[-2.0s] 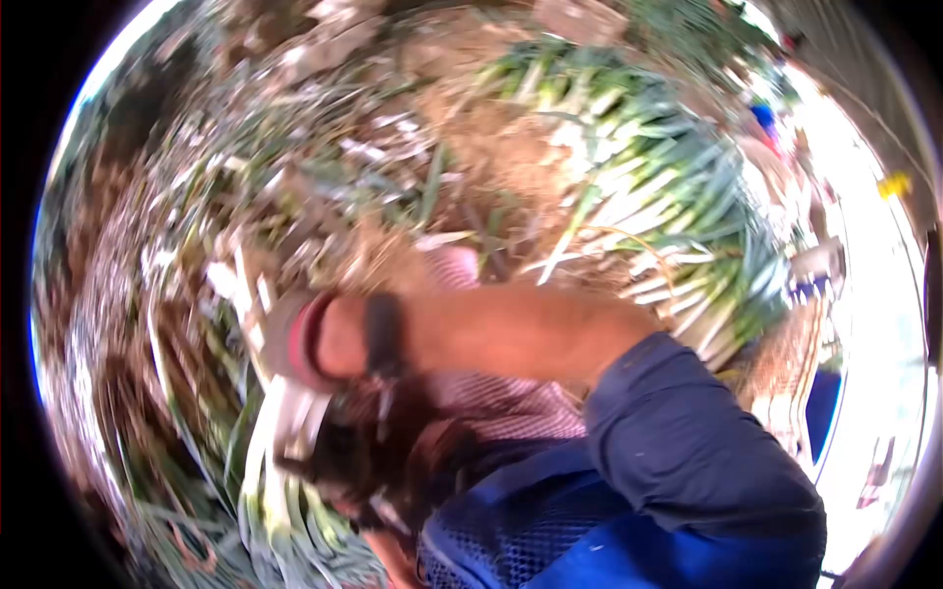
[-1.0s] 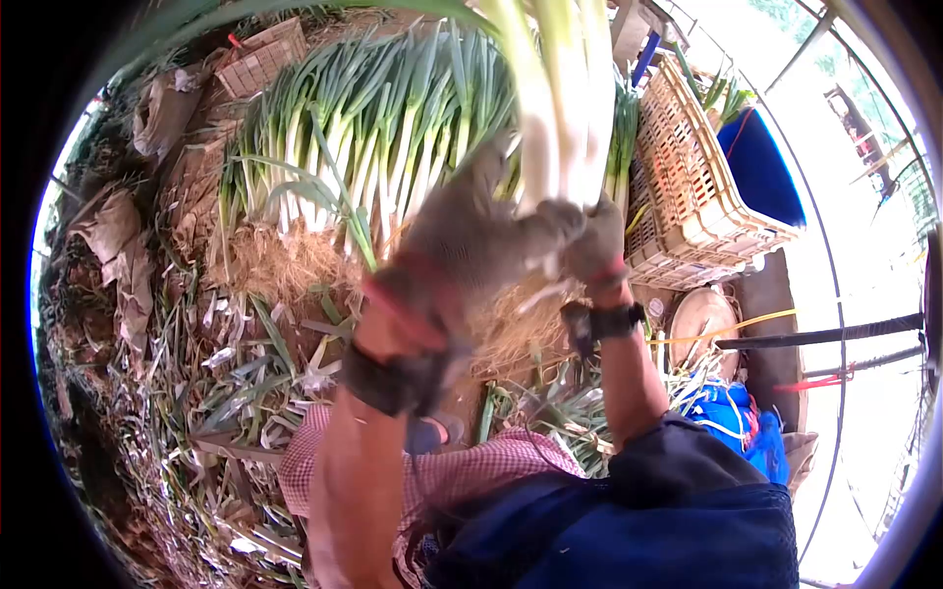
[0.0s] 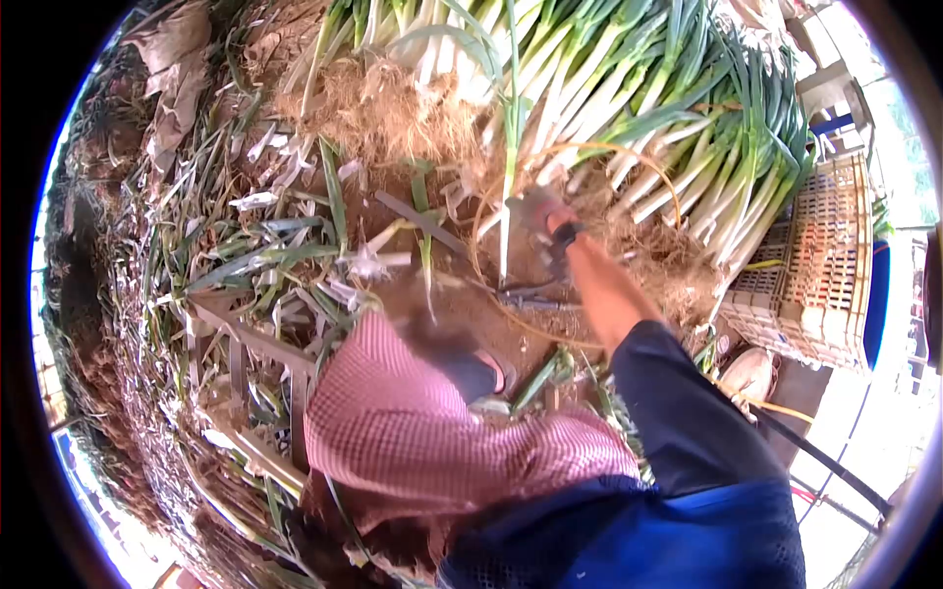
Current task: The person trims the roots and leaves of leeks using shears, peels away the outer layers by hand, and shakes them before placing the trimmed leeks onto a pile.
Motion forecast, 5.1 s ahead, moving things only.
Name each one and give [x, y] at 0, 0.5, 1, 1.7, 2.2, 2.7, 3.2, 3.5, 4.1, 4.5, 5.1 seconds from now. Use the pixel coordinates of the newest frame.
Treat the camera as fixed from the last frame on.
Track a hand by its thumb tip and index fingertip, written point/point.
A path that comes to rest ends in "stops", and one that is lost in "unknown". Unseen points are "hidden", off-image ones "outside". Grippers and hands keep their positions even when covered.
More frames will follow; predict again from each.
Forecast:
thin leek with bent leaves: [511, 155] [496, 143] [585, 85] hidden hidden hidden hidden hidden hidden hidden hidden
single slender leek: [567, 159] [567, 159] [567, 159] [567, 159] [567, 159] [567, 159] [567, 159] [567, 159] [567, 159] [550, 175] [649, 156]
yellow air hose: [479, 272] [479, 272] [479, 272] [423, 261] [310, 256] [307, 295] [214, 537] [354, 468] [387, 184] [456, 201] [456, 201]
black trimming tool with metal tip: [528, 299] [528, 299] [528, 299] [528, 299] [530, 276] [532, 251] [399, 253] [311, 258] [313, 239] stops
left hand: [286, 522]/[286, 504] [282, 494]/[284, 479] [281, 498]/[284, 484] [287, 505]/[287, 491] [286, 504]/[285, 492] [287, 501]/[285, 486] [184, 429]/[190, 395] [123, 378]/[133, 326] [266, 338]/[278, 323] [270, 321]/[283, 306] [276, 336]/[282, 321]
right hand: [507, 203]/[521, 205] [483, 199]/[491, 203] [583, 38]/[589, 55] [469, 236]/[463, 234] [340, 209]/[331, 208] [308, 240]/[298, 235] [179, 484]/[163, 494] [282, 454]/[266, 456] [476, 228]/[474, 231] [482, 204]/[490, 201] [621, 180]/[619, 184]

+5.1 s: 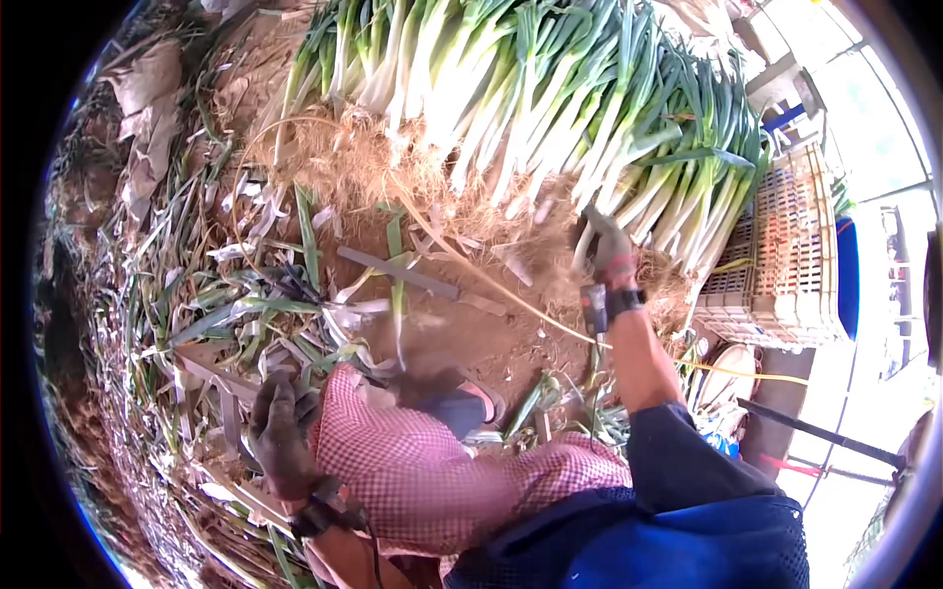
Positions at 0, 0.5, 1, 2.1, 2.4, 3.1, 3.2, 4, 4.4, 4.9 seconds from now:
single slender leek: [610, 180] [705, 132] [661, 185] [714, 99] hidden hidden hidden hidden hidden hidden
bunch of white leeks with roots: hidden hidden hidden hidden hidden [280, 530] [279, 529] [285, 515] [281, 504] [277, 497]
left hand: [275, 385]/[278, 370] [269, 437]/[268, 410] [278, 429]/[280, 405] [422, 457]/[404, 402] [281, 581]/[268, 563] [318, 541]/[304, 545] [320, 541]/[307, 543] [309, 534]/[302, 537] [303, 531]/[304, 533] [265, 522]/[260, 516]
right hand: [586, 207]/[584, 211] [693, 154]/[689, 155] [665, 266]/[653, 268] [712, 182]/[699, 176] [586, 273]/[583, 276] [294, 538]/[298, 519] [301, 534]/[301, 507] [299, 530]/[307, 521] [300, 543]/[304, 539] [293, 528]/[287, 526]

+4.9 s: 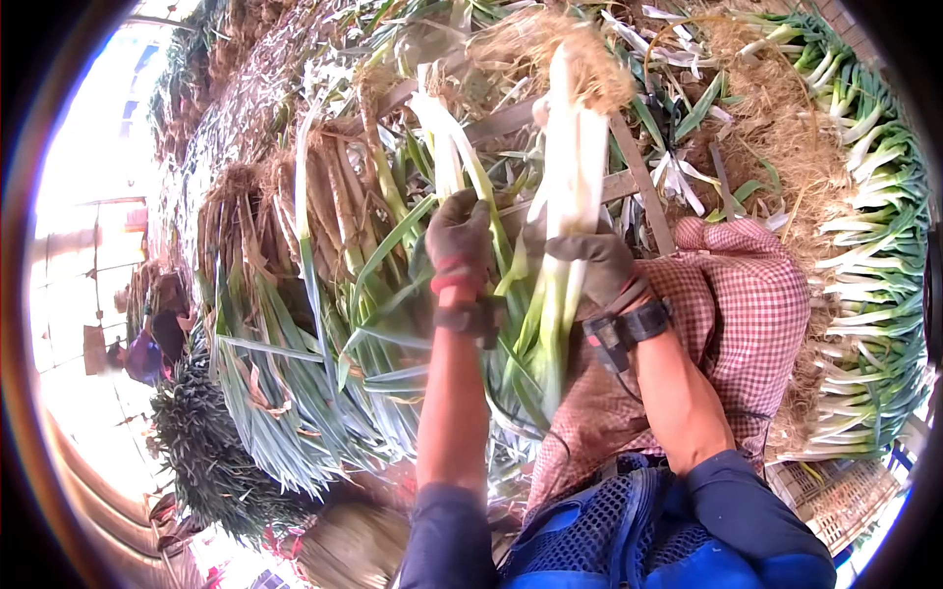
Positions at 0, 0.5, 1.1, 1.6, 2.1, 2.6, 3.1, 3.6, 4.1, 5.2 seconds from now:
bunch of white leeks with roots: [567, 199] [562, 201] [578, 225] [547, 271] [548, 302] [379, 420] [451, 387] [413, 370] [475, 331] [589, 322]
stripped outer leek leaves: hidden hidden hidden hidden hidden [530, 414] [605, 185] [604, 412] hidden hidden
left hand: [485, 195]/[473, 184] [499, 262]/[471, 239] [524, 362]/[504, 316] [577, 363]/[529, 277] [601, 349]/[544, 309] [472, 467]/[453, 425] [512, 459]/[478, 398] [469, 434]/[445, 383] [532, 384]/[477, 350] [595, 392]/[560, 338]
right hand: [555, 239]/[538, 230] [545, 243]/[526, 226] [564, 265]/[555, 258] [544, 310]/[523, 297] [519, 389]/[538, 273] [565, 340]/[575, 23] [632, 20]/[626, 10] [623, 400]/[600, 376] [497, 371]/[496, 337] [702, 173]/[694, 121]

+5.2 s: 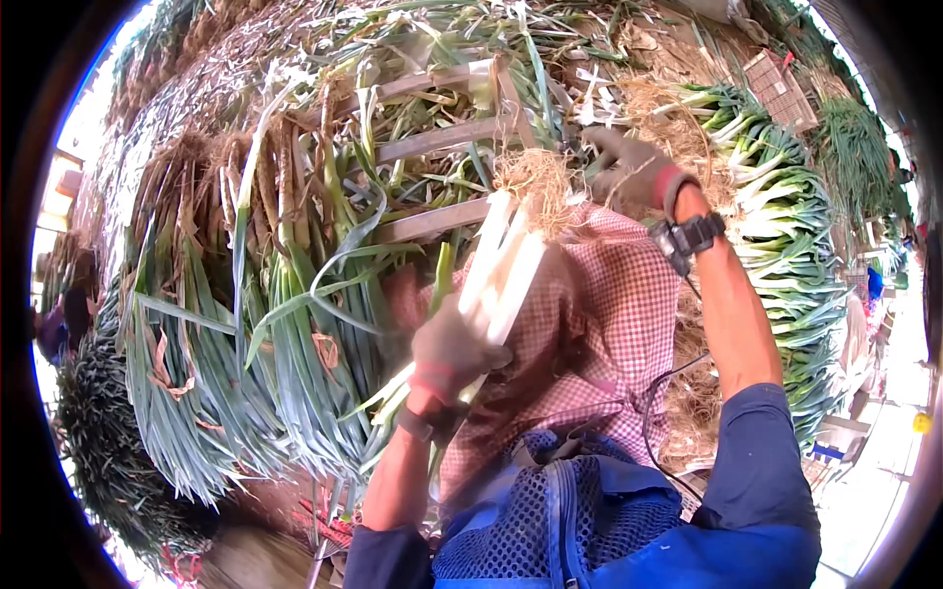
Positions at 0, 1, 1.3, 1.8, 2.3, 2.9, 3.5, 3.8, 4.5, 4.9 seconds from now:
bunch of white leeks with roots: [494, 287] [497, 289] [471, 307] [479, 342] [491, 330] outside [725, 31] [872, 163] [794, 374] [776, 363]
left hand: [499, 349]/[467, 304] [502, 348]/[492, 312] [470, 367]/[469, 307] [467, 400]/[472, 349] [473, 388]/[482, 316] [332, 299]/[335, 277] [604, 148]/[688, 155] [694, 78]/[721, 69] [582, 186]/[571, 172] [373, 234]/[383, 236]
right hand: [591, 168]/[589, 136] [611, 206]/[611, 170] [534, 251]/[492, 235] [512, 265]/[467, 263] [567, 254]/[533, 239] unknown

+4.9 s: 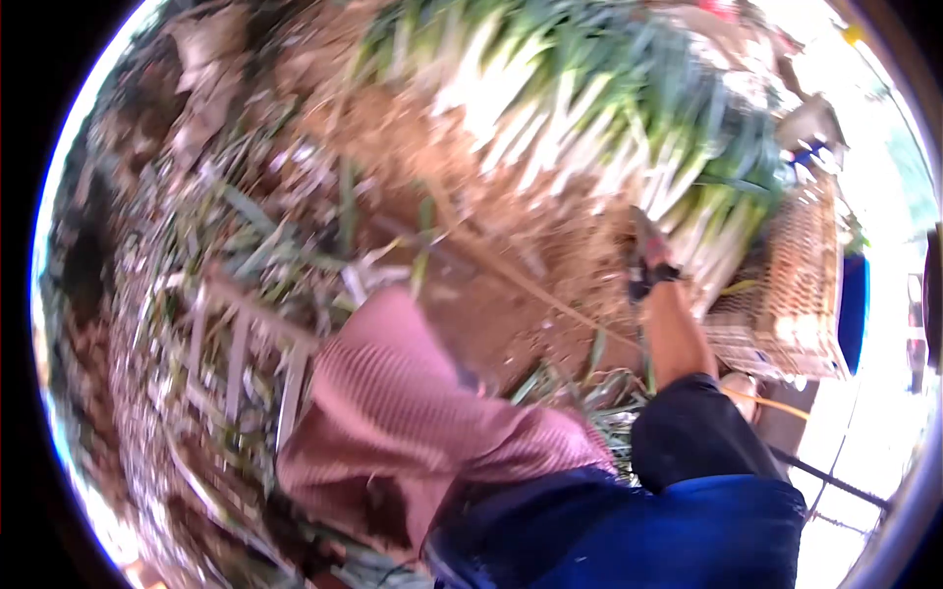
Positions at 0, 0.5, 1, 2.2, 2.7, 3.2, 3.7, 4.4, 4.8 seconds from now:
black trimming tool with metal tip: [322, 245] [322, 245] [322, 245] [244, 308] [231, 441] [284, 421] [309, 510] [272, 482] [233, 453]
leek with green leaves: hidden hidden hidden hidden hidden [195, 511] [195, 511] [225, 507] [223, 474]
left hand: [261, 492]/[271, 480] [308, 502]/[310, 495] [341, 516]/[337, 514] [340, 502]/[336, 500] [260, 455]/[203, 443] [219, 447]/[235, 433] [266, 523]/[289, 518] [252, 511]/[252, 505] [246, 472]/[243, 476]
right hand: [626, 209]/[627, 213] [442, 300]/[448, 299] [460, 321]/[464, 316] [284, 328]/[292, 332] [296, 479]/[314, 465] [321, 476]/[253, 426] [347, 524]/[284, 501] [277, 499]/[249, 477] [236, 465]/[215, 445]

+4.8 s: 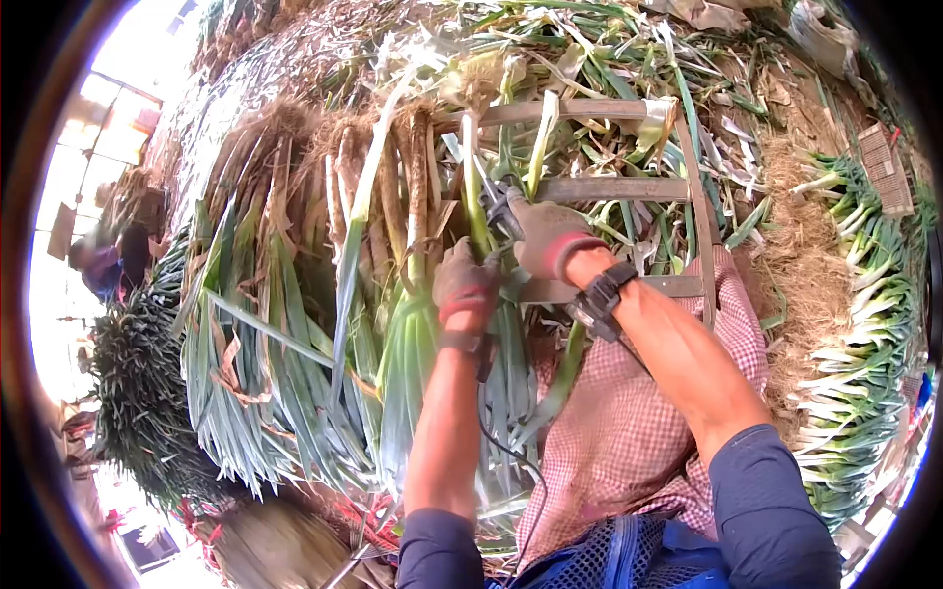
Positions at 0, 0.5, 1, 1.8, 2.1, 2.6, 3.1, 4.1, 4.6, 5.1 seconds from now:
black trimming tool with metal tip: [502, 214] [518, 186] [604, 314] [478, 328] [452, 232] [474, 202] [600, 338] [624, 360] [641, 219] [623, 436]
leek with green leaves: [476, 214] [483, 207] [639, 282] [626, 280] stops
leek with green leaves: [417, 243] [417, 243] [417, 243] [418, 252] [421, 249] [439, 233] [533, 275] [556, 288] [564, 269] [537, 282]
left hand: [497, 249]/[470, 238] [508, 248]/[486, 238] [625, 353]/[618, 348] [423, 311]/[402, 313] [435, 308]/[407, 299] [475, 294]/[434, 269] [574, 360]/[542, 348] [544, 367]/[539, 357] [545, 337]/[528, 315] [533, 351]/[516, 337]
right hand: [523, 241]/[519, 188] [543, 210]/[532, 168] [629, 364]/[628, 294] [499, 364]/[494, 297] [473, 265]/[470, 211] [494, 223]/[489, 176] [623, 391]/[620, 316] [632, 407]/[646, 335] [642, 263]/[658, 216] [631, 475]/[639, 399]

